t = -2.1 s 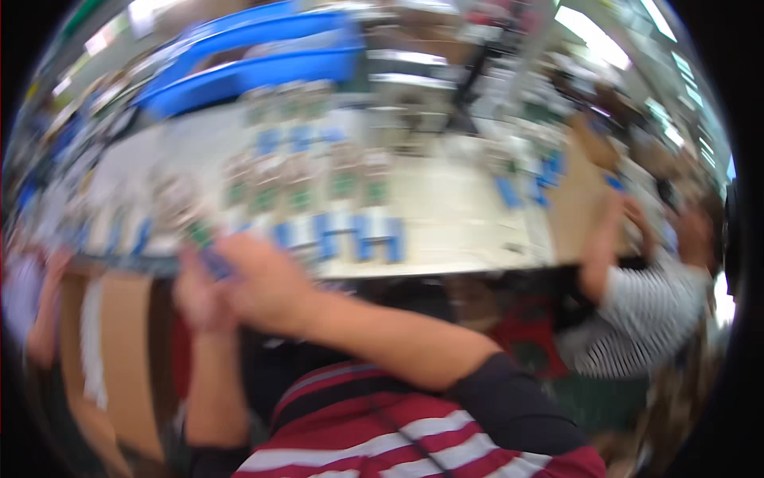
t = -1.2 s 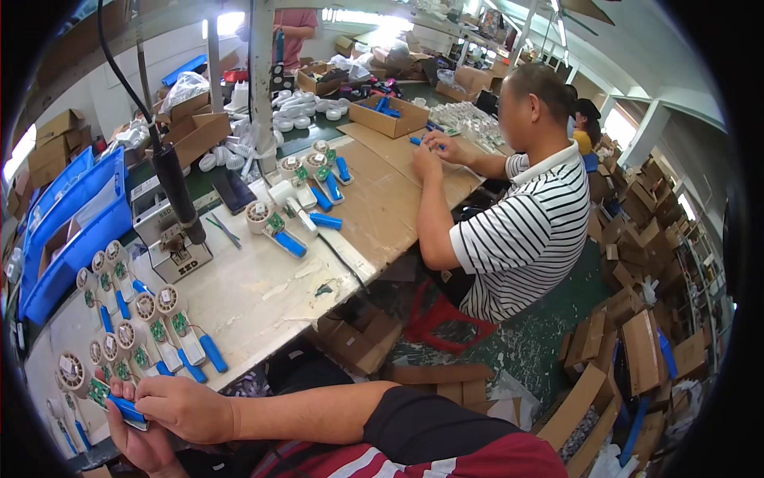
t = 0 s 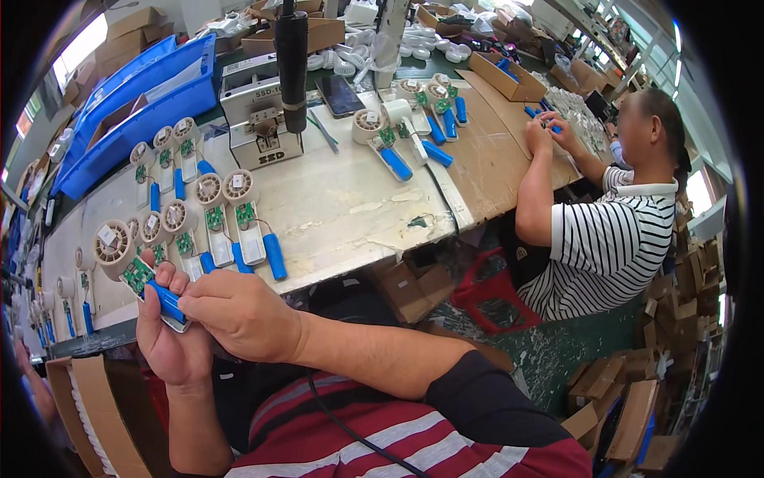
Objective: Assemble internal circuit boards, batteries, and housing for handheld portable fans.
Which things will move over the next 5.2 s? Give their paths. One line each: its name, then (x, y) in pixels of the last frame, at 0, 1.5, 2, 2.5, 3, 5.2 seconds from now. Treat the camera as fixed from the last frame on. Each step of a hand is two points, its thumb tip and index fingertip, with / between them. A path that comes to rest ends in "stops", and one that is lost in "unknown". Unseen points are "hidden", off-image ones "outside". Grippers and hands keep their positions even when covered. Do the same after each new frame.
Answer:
white handheld fan with blue battery: (137, 275) (198, 228) (179, 238) (174, 252) (142, 307) hidden
left hand: (146, 289)/(152, 251) (215, 233)/(218, 213) (198, 246)/(191, 218) (207, 261)/(182, 230) (170, 324)/(146, 284) unknown
right hand: (198, 319)/(184, 308) (264, 277)/(250, 266) (241, 287)/(233, 280) (242, 304)/(228, 290) (234, 347)/(215, 330) (377, 241)/(379, 237)

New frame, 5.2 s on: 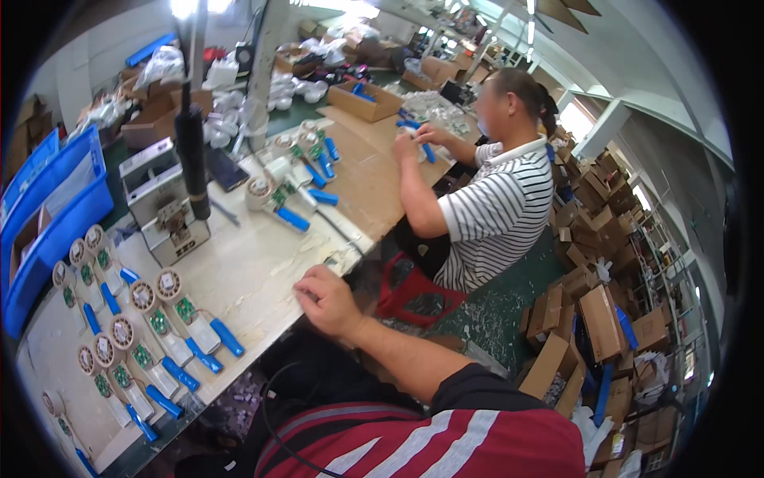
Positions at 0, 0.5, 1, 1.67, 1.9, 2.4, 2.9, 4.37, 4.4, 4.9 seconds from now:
white handheld fan with blue battery: (316, 153) (316, 153) (316, 153) (316, 153) (312, 154) (327, 148) (337, 150) (310, 155) stops
right hand: (300, 292)/(300, 288) (295, 300)/(296, 297) (303, 302)/(302, 296) (328, 171)/(334, 163) (309, 164)/(320, 144) (337, 148)/(325, 136) (349, 148)/(334, 141) (318, 141)/(318, 136) (318, 141)/(318, 135) (303, 169)/(304, 162)

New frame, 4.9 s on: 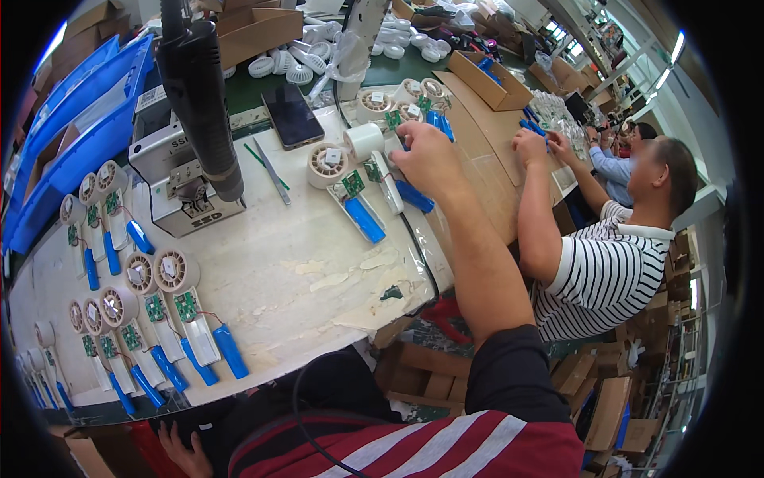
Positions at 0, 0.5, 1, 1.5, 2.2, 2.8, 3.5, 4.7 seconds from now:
white handheld fan with blue battery: (378, 166) (388, 158) (466, 151) (473, 152) (375, 152) (322, 213) stops
white handheld fan with blue battery: (346, 188) (346, 188) (346, 188) (346, 188) (346, 188) (346, 188) (369, 186) (336, 182)
right hand: (400, 144)/(404, 133) (394, 173)/(398, 159) (461, 170)/(449, 167) (468, 168)/(459, 169) (395, 149)/(392, 160) (348, 193)/(372, 151) (397, 186)/(370, 171) (349, 187)/(344, 143)

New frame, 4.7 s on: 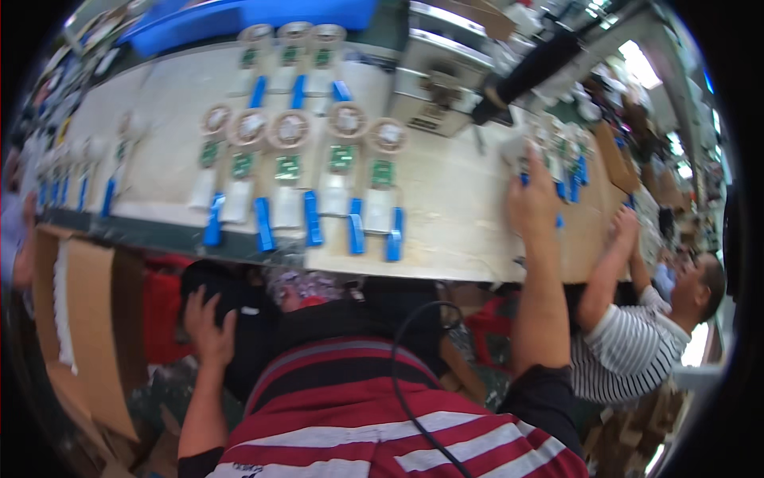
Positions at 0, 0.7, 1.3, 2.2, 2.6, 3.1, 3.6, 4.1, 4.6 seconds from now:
white handheld fan with blue battery: (209, 155) (218, 155) (174, 161) (140, 192) (165, 180) (160, 185) (117, 200) (124, 206) (143, 221)
left hand: (230, 314)/(216, 295) (222, 151)/(205, 147) (190, 158)/(195, 148) (144, 182)/(163, 175) (161, 171)/(181, 165) (162, 172)/(174, 158) (109, 186)/(146, 139) (103, 192)/(141, 157) (126, 195)/(169, 183)
right hand: (519, 175)/(533, 144) (458, 214)/(472, 183) (212, 255)/(206, 237) (167, 235)/(167, 218) (200, 207)/(197, 198) (200, 216)/(207, 212) (215, 238)/(213, 208) (233, 243)/(225, 202) (228, 257)/(211, 219)

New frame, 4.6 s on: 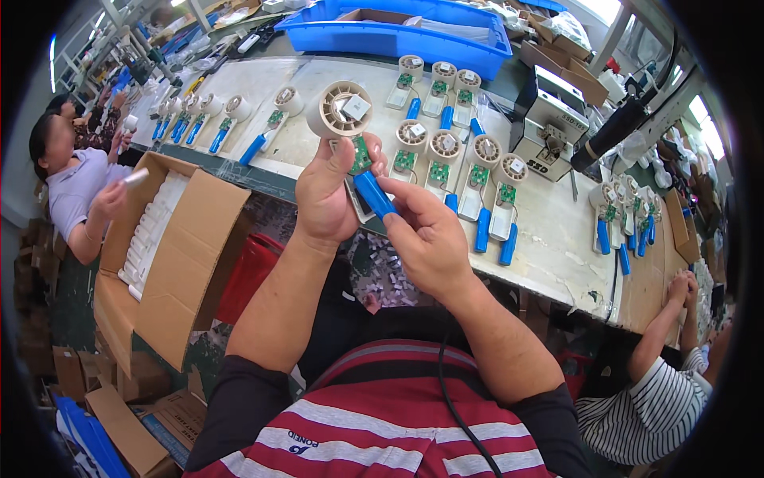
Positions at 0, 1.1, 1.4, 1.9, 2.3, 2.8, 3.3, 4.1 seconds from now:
white handheld fan with blue battery: (357, 153) (375, 172) (372, 175) (355, 176) (233, 110) (232, 114) (224, 124) (224, 124)
white handheld fan with blue battery: (276, 118) (276, 118) (276, 118) (276, 118) (276, 118) (276, 118) (286, 107) (306, 137)
left hand: (333, 134)/(365, 142) (373, 175)/(389, 167) (379, 181)/(387, 168) (372, 184)/(377, 164) (255, 121)/(251, 114) (253, 126)/(238, 118) (294, 126)/(290, 122) (295, 130)/(319, 134)
right hand: (386, 218)/(380, 185) (398, 221)/(404, 213) (396, 225)/(401, 219) (390, 241)/(389, 223) (400, 258)/(396, 238) (389, 263)/(382, 249) (385, 261)/(379, 246) (346, 168)/(346, 161)

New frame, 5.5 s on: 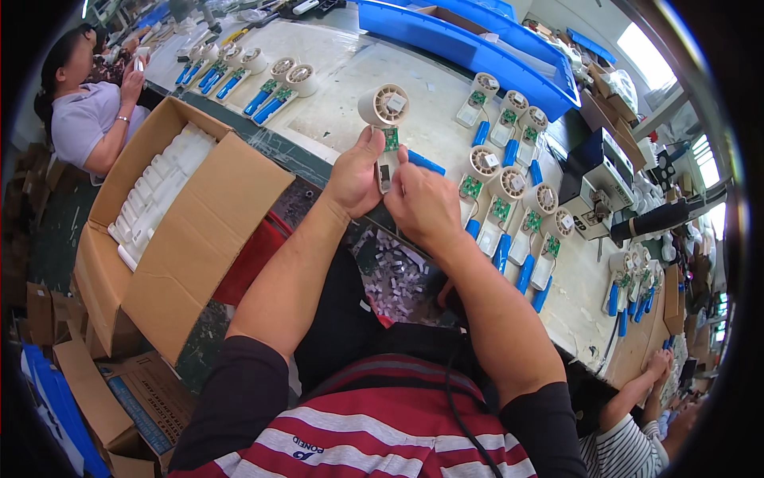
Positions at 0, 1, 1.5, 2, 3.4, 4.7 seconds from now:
white handheld fan with blue battery: (387, 137) (381, 147) (388, 157) (398, 165) (415, 197) (439, 191)
left hand: (374, 129)/(396, 127) (362, 137)/(392, 124) (361, 144)/(398, 130) (373, 152)/(410, 141) (419, 199)/(432, 190) (439, 214)/(452, 182)
right hand: (394, 183)/(402, 185) (396, 221)/(404, 200) (409, 223)/(410, 206) (409, 216)/(415, 202) (442, 249)/(443, 244) (441, 251)/(447, 243)

